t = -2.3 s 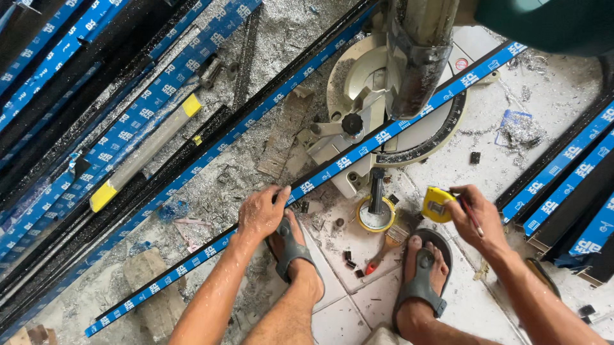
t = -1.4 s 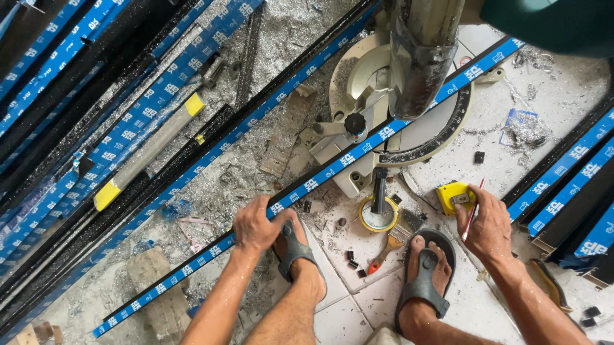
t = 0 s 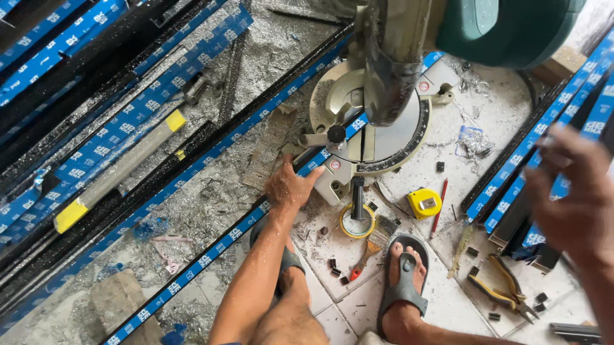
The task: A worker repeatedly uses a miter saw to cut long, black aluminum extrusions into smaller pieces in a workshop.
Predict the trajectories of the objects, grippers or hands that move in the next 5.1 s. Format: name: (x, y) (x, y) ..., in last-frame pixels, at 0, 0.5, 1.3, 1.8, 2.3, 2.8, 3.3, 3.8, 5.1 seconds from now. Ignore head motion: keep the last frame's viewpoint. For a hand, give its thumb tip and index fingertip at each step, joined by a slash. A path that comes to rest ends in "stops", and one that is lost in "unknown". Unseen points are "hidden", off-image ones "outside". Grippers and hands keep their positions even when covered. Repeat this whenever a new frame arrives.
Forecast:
black aluminum extrusion with blue film: (261, 209) (239, 229) (231, 240) (230, 240) (230, 240) (237, 231) (235, 233) (236, 228) (244, 227)
miter saw with teal handle: (413, 48) (372, 77) (316, 119) (333, 111) (353, 107) (397, 67) (389, 40) stops

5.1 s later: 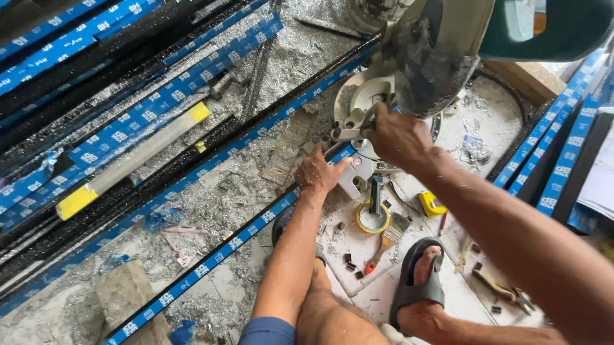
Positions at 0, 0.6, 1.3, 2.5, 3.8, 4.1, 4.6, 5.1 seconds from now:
black aluminum extrusion with blue film: (271, 215) (265, 219) (256, 224) (287, 203) (283, 204) stops
miter saw with teal handle: (451, 48) (451, 63) (430, 93) (443, 97) (428, 103) (420, 105) (442, 75) (451, 30)
right hand: (361, 130)/(375, 118) (513, 35)/(553, 5) (458, 142)/(502, 92) (457, 147)/(508, 102) (437, 162)/(479, 133) (428, 168)/(464, 145) (470, 108)/(541, 58) (509, 3)/outside

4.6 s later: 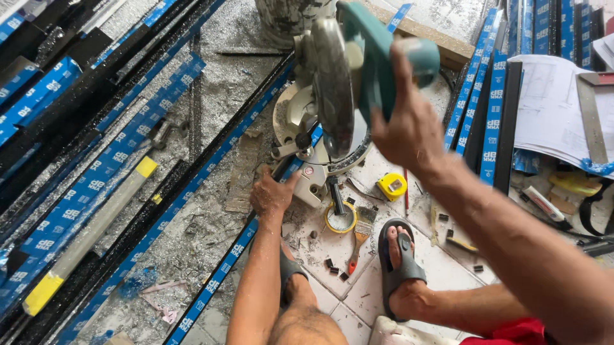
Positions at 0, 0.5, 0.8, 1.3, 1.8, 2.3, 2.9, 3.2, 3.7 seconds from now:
black aluminum extrusion with blue film: (245, 238) (247, 234) (244, 240) (236, 248) (244, 235) (228, 257) (230, 259) (232, 256) (246, 292)
miter saw with teal handle: (347, 77) (338, 37) (326, 72) stops
short extrusion piece with blue film: (389, 29) (389, 29) (389, 29) (347, 100) (458, 82) hidden hidden hidden hidden
left hand: (299, 171)/(272, 173) (300, 178)/(273, 176) (270, 205)/(245, 202) (250, 228)/(232, 239) (245, 230)/(236, 245) (254, 223)/(232, 222) (266, 196)/(255, 202) (267, 194)/(260, 207) (293, 240)/(281, 248)
right hand: (371, 102)/(405, 47) (360, 9)/outside outside (330, 106)/(348, 105) (436, 143)/(444, 133) (392, 219)/(395, 230) (288, 155)/(300, 143) (301, 177)/(312, 182) (300, 235)/(296, 214)

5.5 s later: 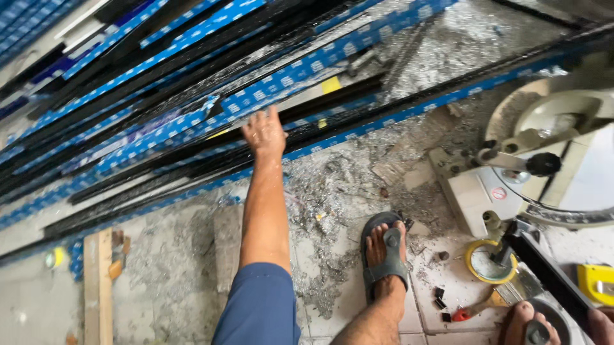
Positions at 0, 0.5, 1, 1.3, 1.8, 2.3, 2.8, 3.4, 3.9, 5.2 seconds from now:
black aluminum extrusion with blue film: (235, 142) (257, 145) (288, 155) stops
long black aluminum extrusion with blue film: (302, 149) (302, 149) (293, 102) (270, 157) (211, 246) (281, 246) (361, 246) (346, 248) (345, 239) (352, 207)
short black profile strip: hidden (550, 286) (557, 278) (587, 300) outside (536, 294) (465, 233) (450, 230) (448, 216) hidden
left hand: (285, 136)/(274, 113) (352, 153)/(333, 123) (279, 108)/(282, 93) (242, 172)/(257, 140) (193, 239)/(201, 214) unknown

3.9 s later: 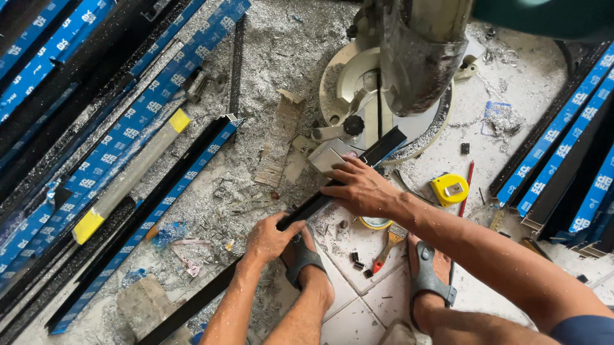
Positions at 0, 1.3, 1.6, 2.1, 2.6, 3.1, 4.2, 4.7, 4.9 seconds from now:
long black aluminum extrusion with blue film: (240, 268) (226, 239) (240, 226) (236, 222) (243, 216) (235, 225) (249, 234) (245, 235) (250, 235)
miter saw with teal handle: (432, 43) (432, 43) (432, 43) (432, 43) (432, 43) (432, 43) (432, 43) (452, 16) (449, 49)
left hand: (303, 219)/(292, 221) (324, 169)/(298, 149) (330, 162)/(304, 150) (331, 166)/(300, 149) (330, 167)/(305, 151) (327, 168)/(306, 152) (333, 169)/(305, 153) stops
right hand: (327, 199)/(316, 191) (393, 138)/(413, 118) (439, 108)/(449, 110) (444, 131)/(444, 121) (371, 169)/(361, 122) (355, 151)/(348, 129) (374, 62)/outside (516, 13)/outside (483, 115)/outside

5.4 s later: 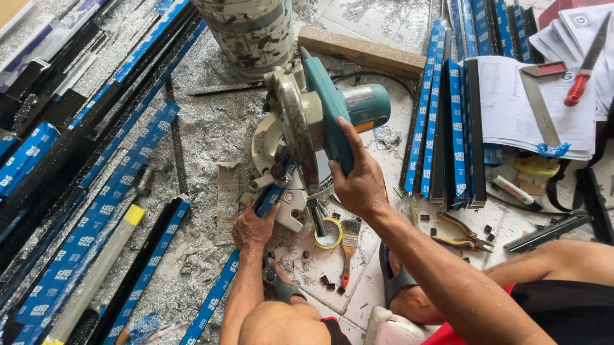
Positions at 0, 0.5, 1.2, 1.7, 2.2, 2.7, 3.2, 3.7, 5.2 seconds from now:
long black aluminum extrusion with blue film: (228, 270) (228, 272) (227, 271) (228, 271) (227, 271) (226, 272) (225, 275) (218, 281) (215, 285)
miter saw with teal handle: (312, 115) (311, 118) (311, 119) (311, 123) (311, 128) (311, 130) (308, 134) (297, 89) (288, 79)
right hand: (333, 164)/(342, 117) (334, 166)/(343, 123) (334, 166)/(343, 123) (334, 170)/(344, 131) (331, 178)/(344, 143) (331, 180)/(344, 149) (331, 188)/(341, 164) (298, 103)/(314, 24) (258, 13)/outside

